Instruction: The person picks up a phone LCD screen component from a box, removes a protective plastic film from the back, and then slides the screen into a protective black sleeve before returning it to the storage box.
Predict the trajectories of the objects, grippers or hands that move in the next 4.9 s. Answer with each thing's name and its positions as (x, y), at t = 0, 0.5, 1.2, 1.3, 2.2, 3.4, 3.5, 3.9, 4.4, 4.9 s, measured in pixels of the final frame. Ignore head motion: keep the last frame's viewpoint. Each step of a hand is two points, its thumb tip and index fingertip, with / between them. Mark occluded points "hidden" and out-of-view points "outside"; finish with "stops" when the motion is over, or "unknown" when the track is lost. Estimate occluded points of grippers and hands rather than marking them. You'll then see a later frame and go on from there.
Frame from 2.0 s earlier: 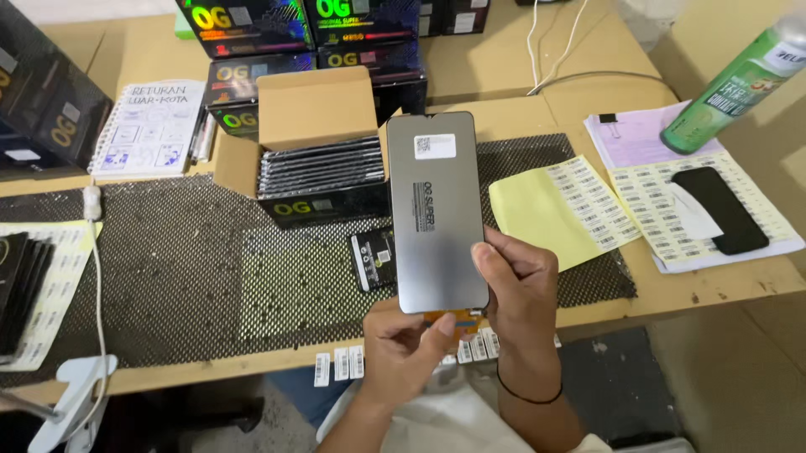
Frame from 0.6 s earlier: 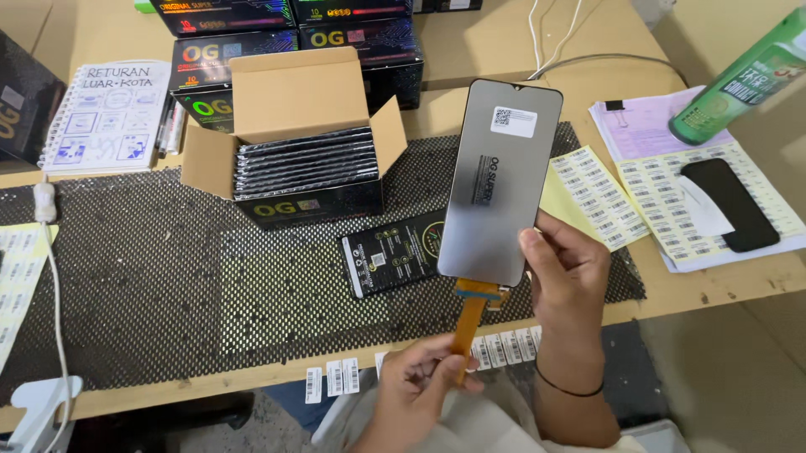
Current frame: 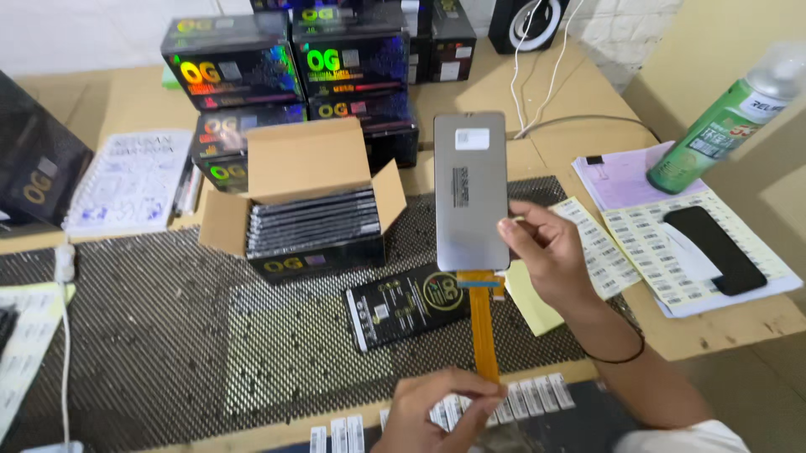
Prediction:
phone LCD screen with orange flex cable: (471, 191) (454, 220) (451, 254) (450, 258) (456, 297) (418, 289) (411, 298) (432, 276) (442, 285) (399, 280)
clear printed protective film: hidden hidden hidden hidden hidden hidden (411, 300) (432, 276) (443, 307) (475, 322)
left hand: (500, 407)/(502, 396) (513, 378)/(498, 358) (476, 330)/(484, 322) (474, 329)/(486, 322) (486, 341)/(484, 329) (388, 345)/(382, 332) (355, 356)/(345, 341) (418, 340)/(385, 315) (453, 347)/(424, 315) (428, 357)/(383, 327)
right hand: (504, 236)/(503, 213) (479, 259)/(472, 241) (481, 292)/(457, 271) (481, 292)/(463, 282) (481, 305)/(471, 304) (460, 301)/(454, 259) (472, 280)/(471, 227) (494, 242)/(490, 238) (459, 340)/(464, 339) (535, 273)/(532, 270)

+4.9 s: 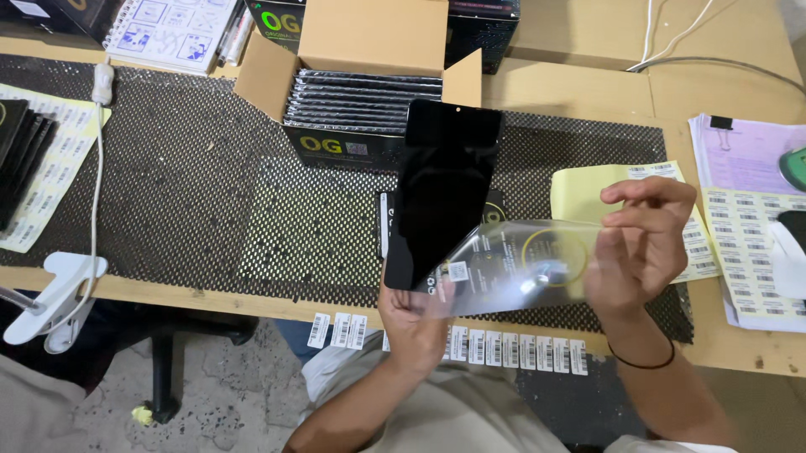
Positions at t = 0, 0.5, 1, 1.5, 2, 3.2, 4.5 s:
phone LCD screen with orange flex cable: (442, 199) (430, 227) (429, 232) (457, 235) (482, 268) (489, 245) (483, 231)
clear printed protective film: (516, 268) (517, 298) (509, 296) (488, 253) (488, 260) (492, 244) (483, 231)
left hand: (450, 289)/(411, 244) (440, 313)/(390, 265) (433, 316)/(384, 271) (450, 305)/(428, 245) (438, 294)/(449, 250) (422, 269)/(451, 268) (427, 285)/(446, 258)
right hand: (614, 234)/(609, 230) (602, 258)/(603, 258) (601, 260)/(591, 256) (576, 224)/(570, 231) (561, 214)/(558, 222) (569, 209)/(564, 216) (493, 241)/(484, 231)

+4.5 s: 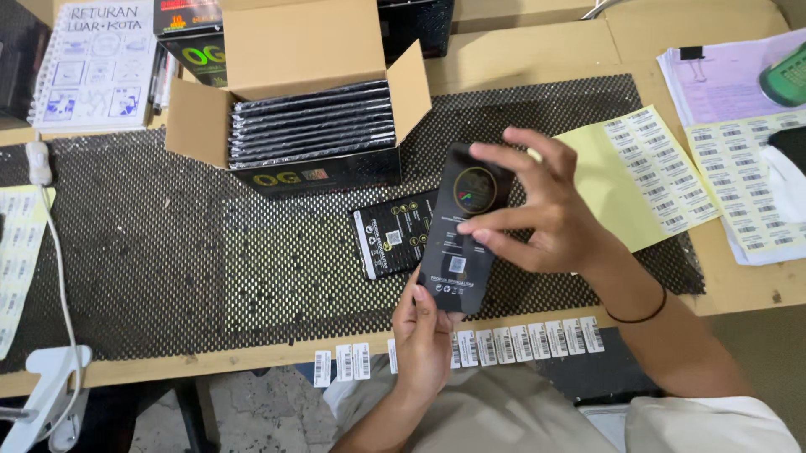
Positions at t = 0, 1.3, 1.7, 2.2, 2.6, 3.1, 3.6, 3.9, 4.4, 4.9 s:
phone LCD screen with orange flex cable: (465, 229) (488, 250) (487, 258) (478, 286) (491, 261) (478, 260) (476, 256) (448, 259) (484, 298) (439, 273)
clear printed protective film: (465, 229) (488, 250) (487, 258) (478, 286) (491, 261) (478, 260) (476, 256) hidden hidden hidden
left hand: (420, 297)/(435, 261) (469, 308)/(483, 283) (480, 322)/(484, 300) (468, 311)/(454, 347) (485, 338)/(495, 312) (437, 335)/(434, 376) (468, 316)/(457, 274) (417, 319)/(437, 360) (486, 392)/(478, 325) (470, 373)/(435, 307)
right hand: (477, 240)/(464, 233) (500, 245)/(495, 244) (496, 255)/(497, 254) (488, 286)/(481, 285) (503, 250)/(526, 258) (492, 250)/(499, 254) (517, 280)/(480, 231) (521, 296)/(521, 206) (543, 327)/(557, 270) (576, 373)/(587, 325)

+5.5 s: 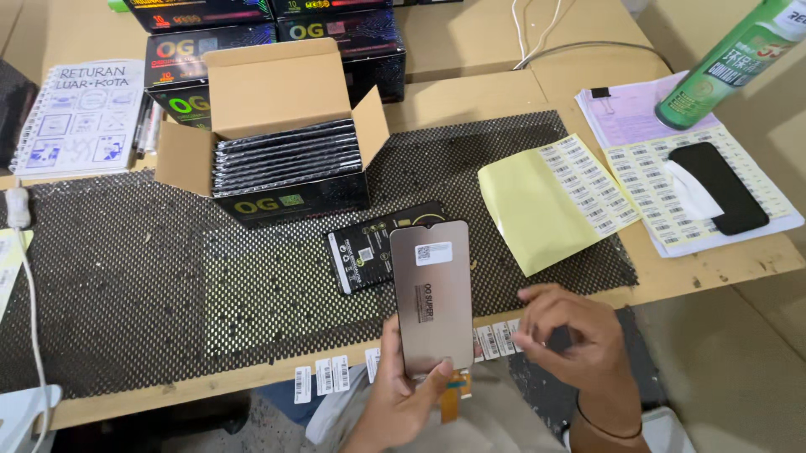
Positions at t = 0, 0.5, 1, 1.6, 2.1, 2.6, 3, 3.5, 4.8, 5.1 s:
phone LCD screen with orange flex cable: (433, 298) (459, 304) (483, 318) (488, 281) (463, 251) (452, 258) (446, 258) (533, 210) (491, 248) (487, 271)
white barcode sticker: (519, 335) (460, 297) (487, 305) (493, 269) (467, 233) (452, 240) (446, 243) (540, 195) (495, 241) (497, 258)
left hand: (451, 367)/(424, 318) (458, 371)/(445, 324) (474, 384)/(465, 331) (466, 377)/(464, 366) (451, 375)/(476, 376) (451, 373)/(467, 377) (462, 371)/(471, 384) (447, 397)/(447, 355) (484, 375)/(505, 378) (486, 382)/(497, 375)
right hand: (516, 336)/(540, 357) (450, 312)/(476, 287) (465, 318)/(497, 250) (505, 274)/(541, 212) (470, 269)/(489, 204) (462, 279)/(476, 210) (454, 279)/(469, 211) (538, 229)/(568, 168) (498, 272)/(526, 220) (509, 290)/(519, 245)

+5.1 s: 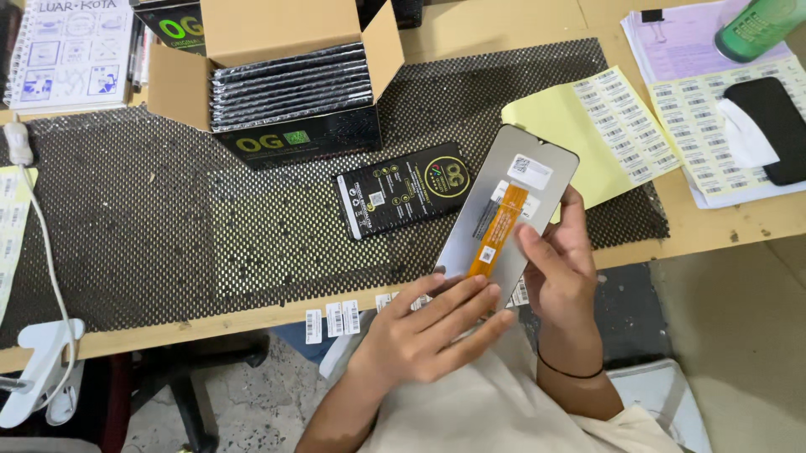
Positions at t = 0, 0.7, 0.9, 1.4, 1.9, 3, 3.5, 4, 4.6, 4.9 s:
phone LCD screen with orange flex cable: (506, 214) (548, 215) (540, 220) (622, 196) (564, 214) hidden hidden hidden hidden hidden
black OG protective sleeve: (404, 190) (408, 187) (416, 216) (434, 247) (435, 265) (262, 13) (231, 22) (263, 63) (294, 55) (280, 60)
white barcode sticker: (518, 200) (571, 203) (564, 205) (635, 191) (588, 206) hidden hidden hidden hidden hidden
left hand: (498, 329)/(510, 322) (440, 234)/(410, 178) (451, 264)/(407, 212) (470, 285)/(419, 211) (466, 299)/(432, 230) (234, 19)/(229, 10) (183, 57)/(196, 28) (239, 56)/(242, 45) (303, 98)/(284, 71) (235, 90)/(238, 90)
right hand: (528, 235)/(543, 187) (567, 215)/(627, 173) (560, 219)/(621, 180) (653, 208)/(724, 209) (599, 223)/(671, 196) (421, 160)/(408, 126) (308, 139)/(330, 92) (337, 145)/(339, 99) (349, 76)/(339, 59) (321, 81)/(314, 64)

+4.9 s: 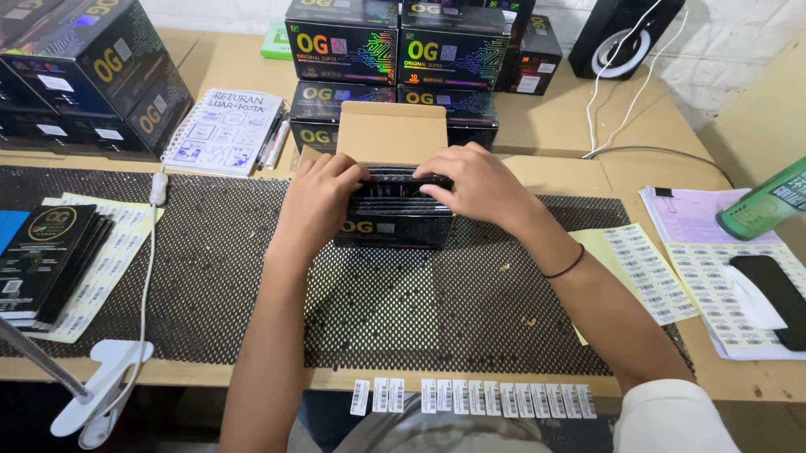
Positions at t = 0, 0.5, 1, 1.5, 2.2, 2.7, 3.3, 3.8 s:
left hand: (358, 190)/(360, 191) (362, 206)/(354, 205) (394, 224)/(369, 195) (265, 157)/(261, 145) (310, 177)/(353, 173) (368, 218)/(367, 185) (372, 211)/(367, 192) (410, 251)/(420, 191)
right hand: (423, 197)/(420, 185) (421, 207)/(427, 204) (413, 234)/(421, 194) (510, 170)/(522, 135) (461, 208)/(441, 188) (435, 215)/(434, 206) (467, 240)/(443, 222) (483, 277)/(496, 272)

